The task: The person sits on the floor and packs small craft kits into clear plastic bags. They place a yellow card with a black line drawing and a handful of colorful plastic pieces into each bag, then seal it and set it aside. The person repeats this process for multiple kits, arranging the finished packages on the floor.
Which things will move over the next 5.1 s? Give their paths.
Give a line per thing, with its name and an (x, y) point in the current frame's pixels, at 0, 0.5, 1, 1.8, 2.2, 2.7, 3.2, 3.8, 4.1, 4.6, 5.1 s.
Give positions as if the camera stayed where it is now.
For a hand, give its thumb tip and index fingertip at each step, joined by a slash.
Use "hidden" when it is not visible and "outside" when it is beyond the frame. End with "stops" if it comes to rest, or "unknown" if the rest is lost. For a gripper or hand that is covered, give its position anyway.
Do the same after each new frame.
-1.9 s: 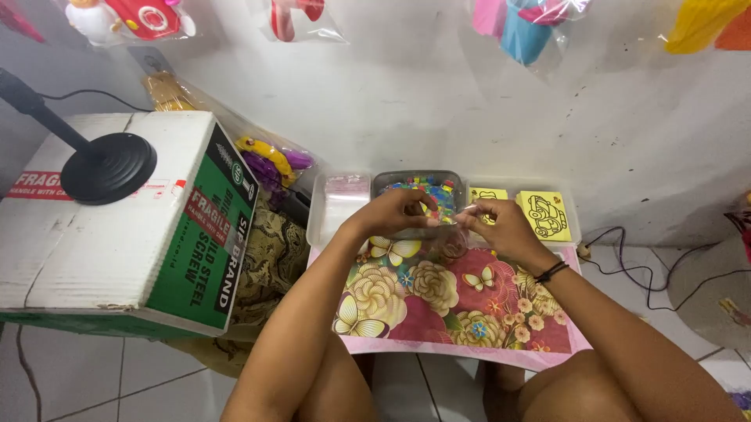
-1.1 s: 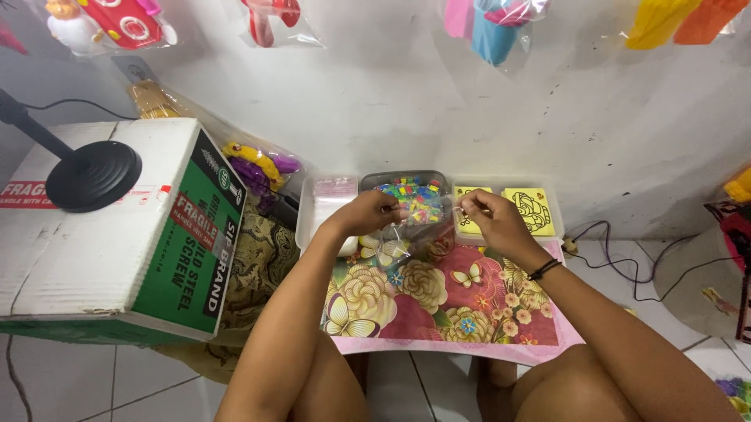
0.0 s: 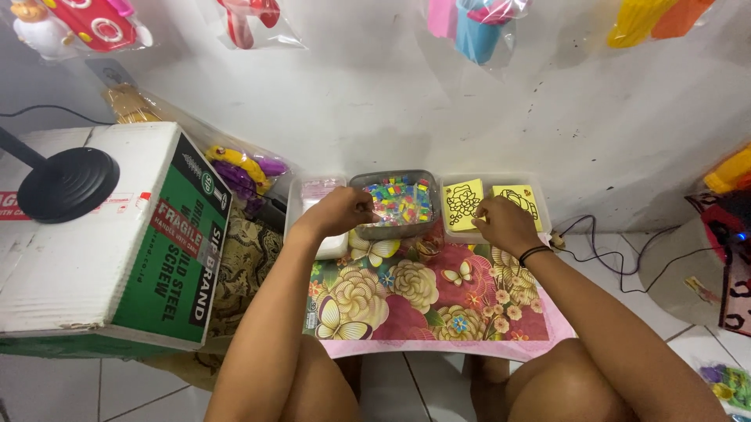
clear plastic bag: (385, 227) (386, 228) (386, 228) (389, 228) (389, 229) (388, 229) (384, 227) (386, 232) (396, 227) (398, 220) (397, 217)
yellow card with flower drawing: (464, 205) (465, 202) (464, 202) (442, 205) (448, 195) (450, 193) (442, 202) (429, 211) (417, 216) (400, 207) (397, 206)
left hand: (374, 220)/(370, 218) (375, 219)/(371, 218) (373, 224)/(369, 219) (378, 222)/(374, 218) (380, 218)/(374, 219) (378, 219)/(370, 220) (378, 212)/(369, 216) (386, 218)/(380, 222) (396, 220)/(391, 222) (395, 206)/(390, 213) (390, 206)/(382, 211)
right hand: (479, 221)/(480, 218) (480, 214)/(486, 203) (482, 219)/(488, 214) (478, 188)/(473, 178) (487, 179)/(484, 169) (490, 175)/(488, 166) (479, 182)/(477, 173) (465, 185)/(458, 177) (454, 187)/(445, 180) (462, 175)/(449, 160) (446, 191)/(449, 171)

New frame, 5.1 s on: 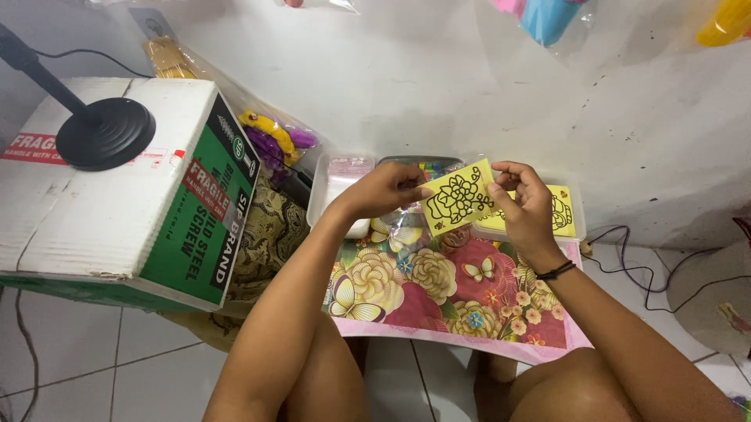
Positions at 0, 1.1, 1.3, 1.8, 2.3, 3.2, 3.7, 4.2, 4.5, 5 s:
clear plastic bag: (432, 206) (432, 204) (429, 205) (424, 213) (421, 215) (425, 215) (429, 216) (416, 211) (402, 207) (390, 214)
yellow card with flower drawing: (458, 197) (441, 201) (435, 204) (426, 213) (420, 216) (421, 218) (427, 218) (398, 212) (384, 208) (373, 217)
left hand: (426, 194)/(417, 199) (420, 192)/(417, 194) (425, 194)/(421, 195) (425, 197)/(420, 197) (423, 197)/(417, 199) (428, 195)/(424, 199) (423, 213)/(425, 201) (394, 202)/(402, 188) (381, 202)/(386, 188) (376, 208)/(376, 197)
right hand: (488, 186)/(493, 165) (479, 189)/(473, 173) (474, 189)/(466, 178) (471, 194)/(457, 186) (453, 206)/(451, 192) (450, 217)/(454, 208) (458, 219)/(457, 214) (470, 207)/(469, 202) (480, 207)/(477, 199) (469, 226)/(464, 221)

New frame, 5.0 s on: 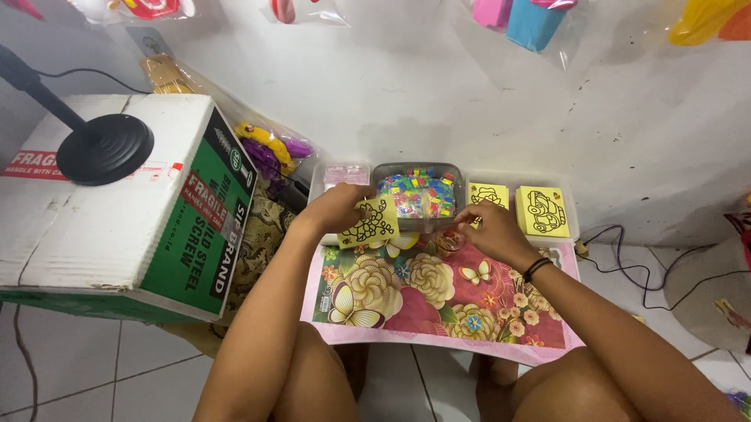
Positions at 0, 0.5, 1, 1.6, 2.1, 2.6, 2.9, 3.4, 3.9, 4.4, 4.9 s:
clear plastic bag: (384, 219) (380, 219) (380, 220) (377, 221) (373, 221) (368, 224) (368, 223) (368, 223) (383, 223) (399, 232) (404, 249)
yellow card with flower drawing: (367, 223) (365, 221) (364, 224) (362, 223) (357, 225) (354, 228) (353, 227) (354, 228) (365, 230) (386, 237) (392, 254)
small packet of colorful pieces: hidden hidden hidden hidden hidden hidden hidden hidden (439, 206) (416, 218) (404, 228)
left hand: (370, 214)/(370, 204) (365, 215)/(367, 203) (365, 217)/(368, 203) (363, 217)/(363, 207) (357, 219)/(361, 208) (354, 222)/(357, 212) (356, 221)/(360, 209) (357, 222)/(361, 210) (368, 220)/(370, 210) (385, 234)/(386, 215) (390, 240)/(399, 223)
right hand: (462, 228)/(457, 223) (484, 226)/(477, 215) (458, 254)/(444, 234) (461, 232)/(453, 234) (441, 216)/(444, 210) (427, 197)/(434, 189) (435, 202)/(427, 190) (430, 200)/(422, 193) (442, 205)/(435, 196) (429, 216)/(433, 194) (413, 232)/(418, 222)

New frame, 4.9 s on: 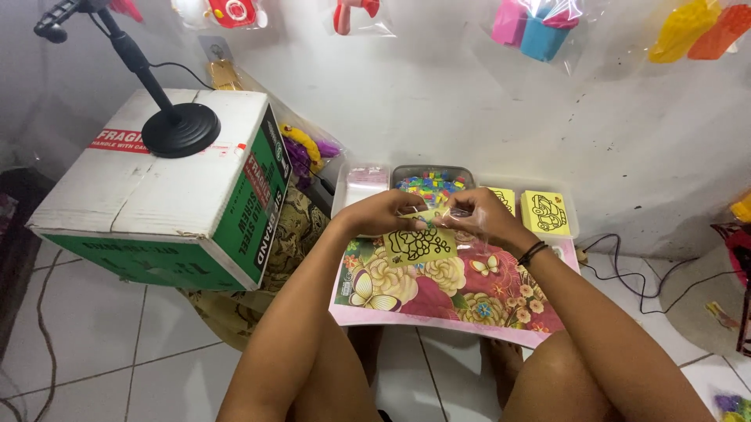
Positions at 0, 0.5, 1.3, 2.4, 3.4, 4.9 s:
clear plastic bag: (432, 240) (439, 242) (455, 244) (460, 235) (452, 202) (452, 204)
yellow card with flower drawing: (420, 244) (425, 248) (443, 251) (446, 240) (443, 203) (442, 205)
small packet of colorful pieces: (432, 222) (437, 224) (445, 222) (441, 213) (428, 186) (424, 186)
left hand: (421, 230)/(427, 217) (426, 230)/(431, 217) (447, 238)/(453, 215) (430, 220)/(438, 195) (428, 187)/(427, 195) (422, 189)/(425, 194)
right hand: (440, 226)/(444, 217) (454, 227)/(451, 225) (455, 229)/(456, 228) (456, 219)/(461, 225) (490, 173)/(480, 185) (466, 244)/(474, 229)

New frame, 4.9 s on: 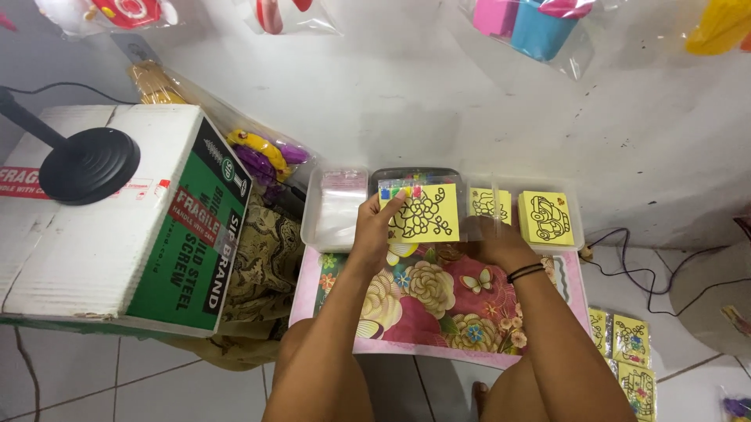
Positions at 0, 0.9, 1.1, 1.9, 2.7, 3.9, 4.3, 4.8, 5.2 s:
left hand: (398, 196)/(403, 200) (390, 189)/(395, 193) (391, 189)/(395, 193) (390, 189)/(393, 193) (406, 197)/(410, 200) (421, 214)/(408, 193) stops
right hand: (455, 247)/(465, 228) (399, 276)/(400, 274) (399, 273)/(401, 272) (440, 237)/(439, 225) (469, 204)/(466, 201) (482, 203)/(473, 202) (478, 203)/(466, 204) (480, 199)/(452, 196) (481, 207)/(444, 205)

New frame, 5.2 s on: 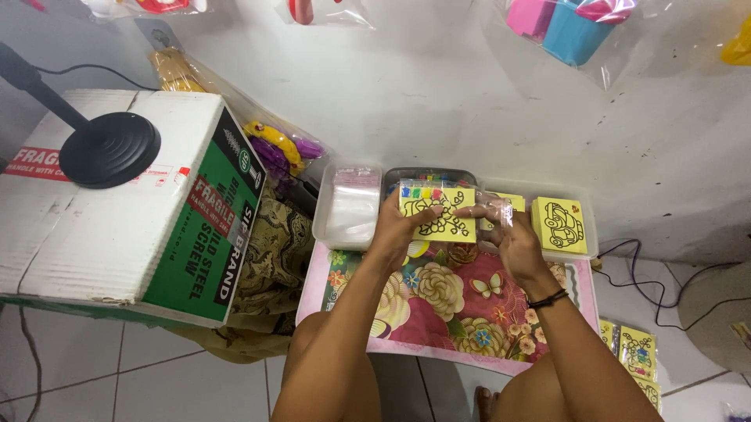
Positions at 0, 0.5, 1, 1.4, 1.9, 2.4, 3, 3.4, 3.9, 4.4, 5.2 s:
clear plastic bag: (452, 212) (448, 208) (465, 192) (459, 226) (454, 226) (434, 215) (443, 220) (449, 217) (455, 229) (450, 235) (453, 244)
yellow card with flower drawing: (439, 215) (435, 210) (456, 200) (460, 238) (455, 239) (435, 227) (444, 231) (450, 229) (456, 229) (451, 235) (454, 244)
small packet of colorful pieces: (421, 193) (416, 190) (434, 191) (437, 244) (430, 251) (416, 247) (420, 247) (427, 238) (434, 236) (431, 239) (432, 255)
left hand: (441, 214)/(424, 193) (437, 208)/(420, 191) (423, 187)/(422, 203) (433, 208)/(422, 184) (459, 230)/(422, 177) (443, 219)/(402, 175) (462, 220)/(423, 168) (424, 197)/(411, 180) (430, 199)/(432, 193) (432, 206)/(430, 210) (433, 208)/(429, 215)
right hand: (500, 210)/(461, 206) (529, 199)/(496, 204) (486, 203)/(537, 166) (484, 214)/(513, 169) (479, 215)/(502, 171) (462, 241)/(473, 178) (471, 221)/(483, 173) (474, 220)/(475, 180) (481, 220)/(478, 198) (480, 218)/(478, 218) (482, 219)/(475, 223)

